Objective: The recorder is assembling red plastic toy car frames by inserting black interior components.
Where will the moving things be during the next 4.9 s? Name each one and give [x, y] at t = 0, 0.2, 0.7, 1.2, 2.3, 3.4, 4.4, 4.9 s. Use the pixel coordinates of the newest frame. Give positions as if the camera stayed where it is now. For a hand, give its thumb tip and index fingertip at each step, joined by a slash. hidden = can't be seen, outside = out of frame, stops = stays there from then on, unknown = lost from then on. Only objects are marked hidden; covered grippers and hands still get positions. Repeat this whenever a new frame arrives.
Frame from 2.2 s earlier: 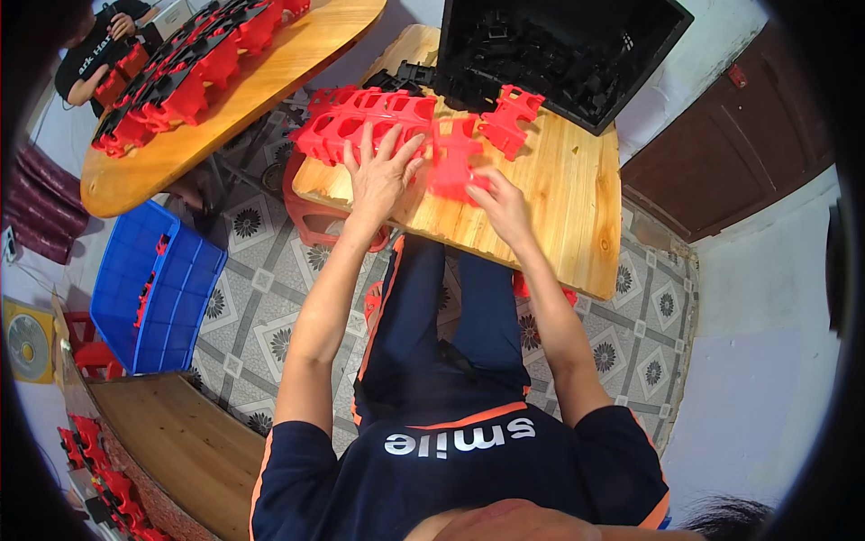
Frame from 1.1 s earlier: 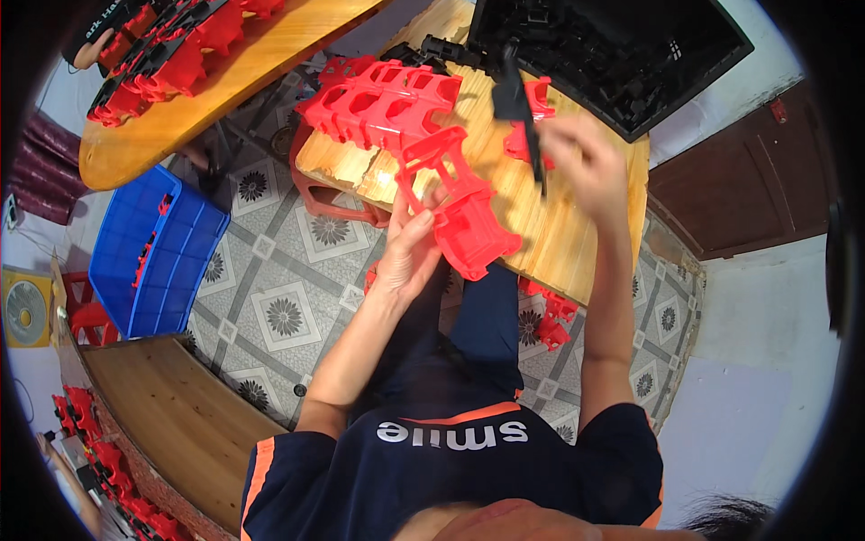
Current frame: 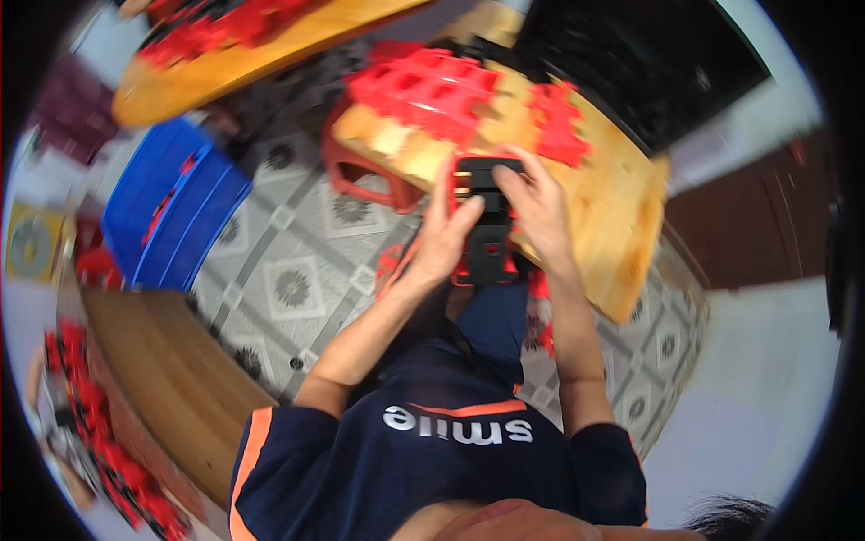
red toy car frame: [482, 223] [435, 188] [110, 372] hidden hidden hidden hidden hidden
red toy car frame: [557, 123] [557, 123] [557, 123] [557, 123] [496, 211] [493, 223] [116, 395] [124, 457]
black car interior insert: [487, 220] [450, 179] [100, 369] hidden hidden hidden hidden hidden
black car interior insert: hidden hidden hidden [553, 72] [556, 103] [514, 221] [124, 348] [116, 450]
left hand: [478, 198]/[454, 158] [431, 202]/[354, 144] [91, 379]/[102, 399] [92, 373]/[99, 401] [464, 216]/[450, 176] [505, 228]/[456, 166] [124, 367]/[121, 381] [107, 438]/[121, 443]
right hand: [498, 174]/[501, 150] [463, 235]/[474, 169] [467, 246]/[457, 218] [563, 162]/[584, 154] [568, 95]/[568, 85] [538, 209]/[553, 193] [289, 308]/[259, 211] [415, 274]/[403, 244]

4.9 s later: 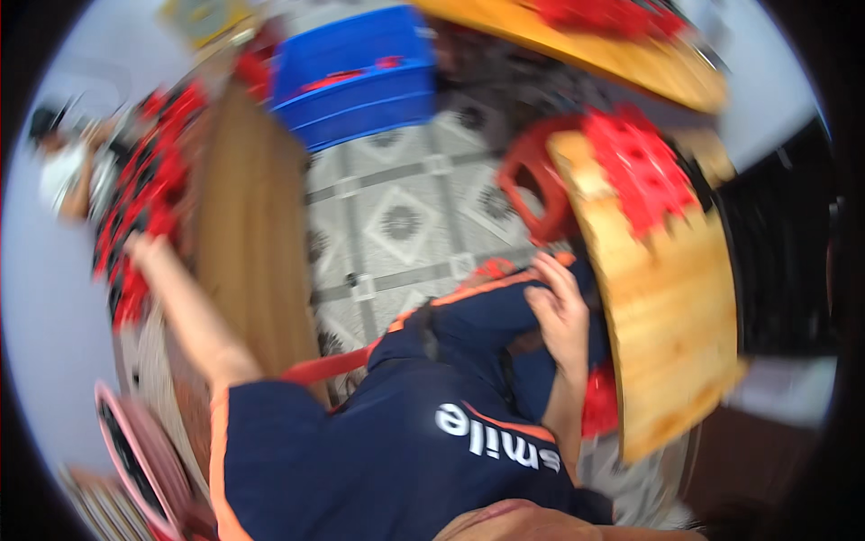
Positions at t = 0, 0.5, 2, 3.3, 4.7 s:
red toy car frame: [645, 181] [645, 181] [581, 297] [592, 288] [149, 252]
red toy car frame: [658, 207] [663, 206] [665, 229] stops
black car interior insert: [700, 182] [700, 182] [712, 285] [620, 298] [139, 245]
left hand: [132, 217]/[141, 231] [438, 106]/[425, 73] [586, 250]/[599, 257] [604, 294]/[589, 223] [125, 252]/[135, 273]
right hand: [528, 289]/[535, 260] [637, 220]/[656, 219] [712, 297]/[708, 287] [603, 317]/[622, 327] [538, 238]/[540, 209]

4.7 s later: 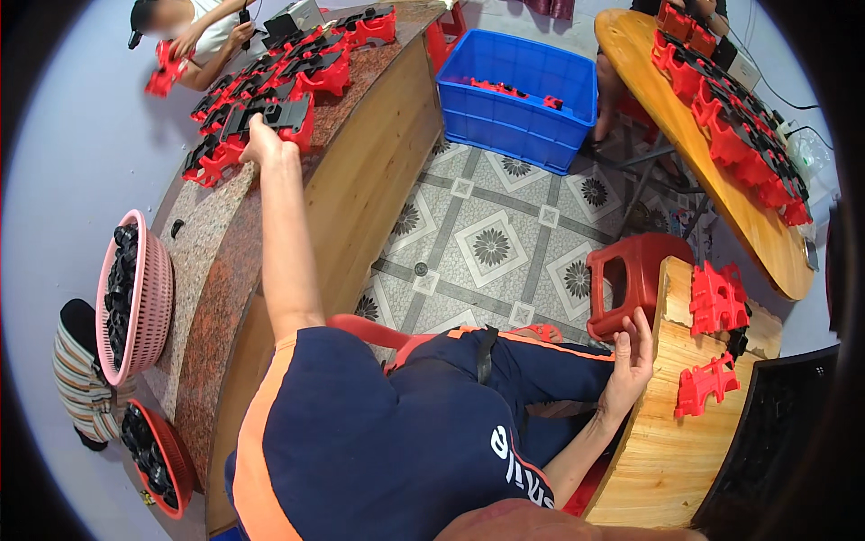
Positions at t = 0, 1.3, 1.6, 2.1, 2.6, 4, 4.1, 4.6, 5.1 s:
red toy car frame: [707, 385] [646, 395] [644, 374] [635, 396] [641, 399] [636, 408] [638, 391] [538, 118] [239, 169]
black car interior insert: [738, 338] [741, 343] [729, 362] [680, 466] [660, 461] [638, 414] [641, 395] [548, 119] [230, 160]
left hand: [256, 111]/[249, 136] [655, 391]/[662, 356] [656, 347]/[657, 350] [656, 365]/[656, 373] [650, 392]/[661, 352] [663, 404]/[676, 380] [667, 382]/[677, 363] [550, 107]/[495, 80] [208, 142]/[204, 147]
right hand: [625, 332]/[638, 311] [735, 356]/[749, 351] [726, 374]/[737, 373] [698, 466]/[710, 455] [655, 472]/[659, 478] [680, 401]/[687, 398] [679, 383]/[692, 379] [608, 331]/[648, 294] [630, 354]/[638, 337]

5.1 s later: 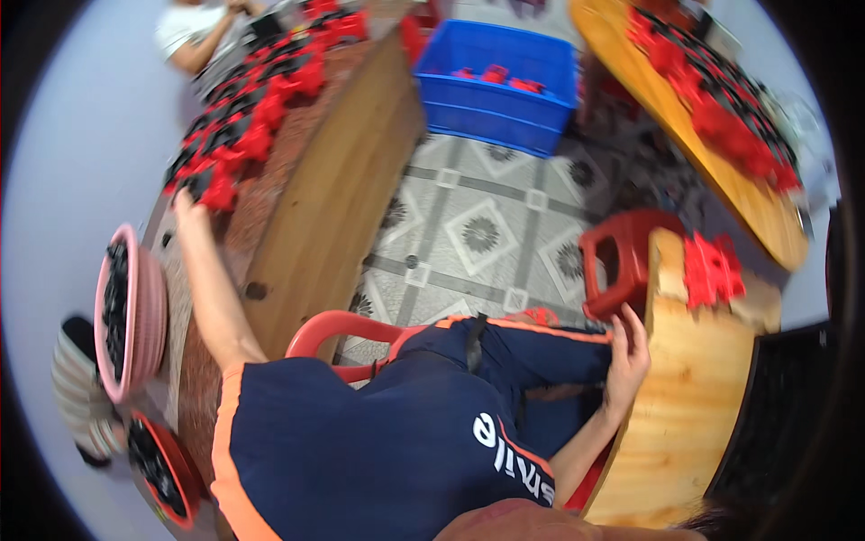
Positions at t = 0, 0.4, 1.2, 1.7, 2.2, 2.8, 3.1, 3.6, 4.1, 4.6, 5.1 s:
red toy car frame: [714, 281] [714, 281] [697, 408] [675, 413] [667, 380] [645, 371] [650, 373] [646, 372] [643, 390] [662, 324] [196, 115]
red toy car frame: [708, 254] [708, 254] [732, 335] [719, 330] stops
black car interior insert: hidden hidden hidden hidden [707, 428] [689, 415] [678, 405] [655, 388] [646, 392] [668, 326] [190, 101]
black car interior insert: hidden hidden hidden hidden [684, 468] [665, 462] stops
bunch of black inserts: hidden hidden [759, 460] [759, 460] [742, 435] [728, 432] stops
left hand: [175, 164]/[173, 170] [293, 37]/[266, 26] [713, 364]/[738, 337] [672, 415]/[692, 375] [679, 366]/[681, 353] [666, 342]/[668, 347] [665, 372]/[675, 337] [659, 381]/[674, 333] [659, 390]/[672, 342] [674, 318]/[673, 263] [178, 97]/[155, 123]
right hand: [620, 324]/[627, 306] [682, 315]/[708, 325] [662, 440]/[669, 441] [767, 458]/[774, 477] [673, 434]/[688, 417] [696, 427]/[704, 430] [654, 421]/[676, 410] unknown

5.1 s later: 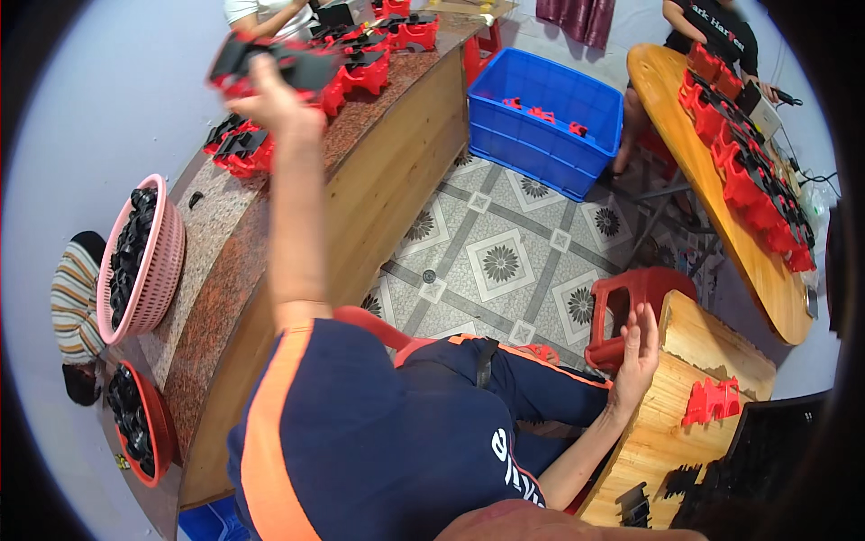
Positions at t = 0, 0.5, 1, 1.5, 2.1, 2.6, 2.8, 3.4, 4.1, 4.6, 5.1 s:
red toy car frame: [277, 78] [218, 181] [215, 169] stops
red toy car frame: [712, 403] [712, 403] [712, 403] [712, 403] [718, 397] [653, 396] [647, 399] [644, 388] [640, 389] [634, 401] [582, 164]
black car interior insert: [274, 64] [209, 172] [203, 162] stops
black car interior insert: [681, 480] [681, 480] [681, 480] [681, 480] [681, 480] [681, 480] [685, 478] [661, 462] [661, 413] [646, 404] [587, 172]
left hand: [264, 56]/[233, 74] [199, 164]/[200, 164] [230, 130]/[225, 136] [459, 56]/[432, 22] [700, 413]/[726, 380] [672, 388]/[674, 370] [670, 391]/[667, 374] [661, 383]/[665, 359] [652, 401]/[670, 358] [646, 401]/[667, 350] [574, 159]/[526, 120]
right hand: [636, 327]/[648, 305] [626, 359]/[632, 343] [609, 386]/[616, 375] [647, 465]/[655, 472] [667, 470]/[690, 475] [661, 421]/[684, 414] [662, 464]/[683, 472] [670, 466]/[677, 457] [640, 420]/[647, 435] [678, 394]/[678, 396] [648, 330]/[665, 267]

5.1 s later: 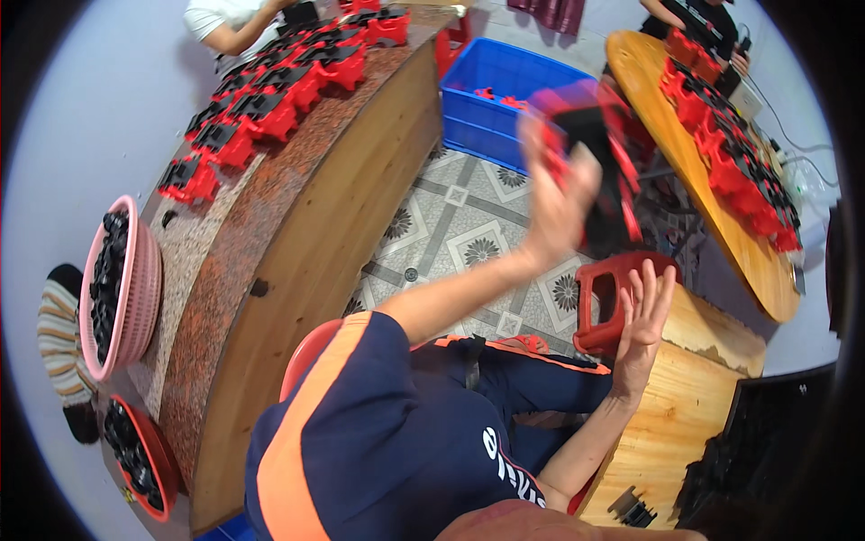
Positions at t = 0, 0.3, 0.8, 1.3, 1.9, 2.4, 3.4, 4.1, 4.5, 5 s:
red toy car frame: [587, 165] [312, 147] [264, 142] hidden hidden hidden hidden hidden hidden hidden
black car interior insert: [596, 176] [312, 139] [256, 130] hidden hidden hidden hidden hidden hidden hidden
short stack of red car frames: hidden hidden hidden hidden [545, 506] [545, 506] [527, 537] outside [701, 380] [724, 373]
long stack of red car frames: hidden hidden hidden hidden [617, 503] [617, 503] outside outside [698, 479] [697, 476]
left hand: [580, 161]/[529, 119] [295, 128]/[296, 123] [255, 116]/[253, 113] [565, 138]/[570, 109] [481, 530]/[495, 538] [537, 506]/[525, 506] [498, 531]/[496, 529] outside [685, 367]/[674, 368] [714, 350]/[727, 325]
right hand: [654, 332]/[667, 268] [632, 332]/[642, 310] [580, 395]/[591, 377] [537, 473]/[544, 478] [594, 528]/outside [654, 508]/[657, 522] outside outside [670, 509]/[677, 509] [582, 533]/[593, 538]

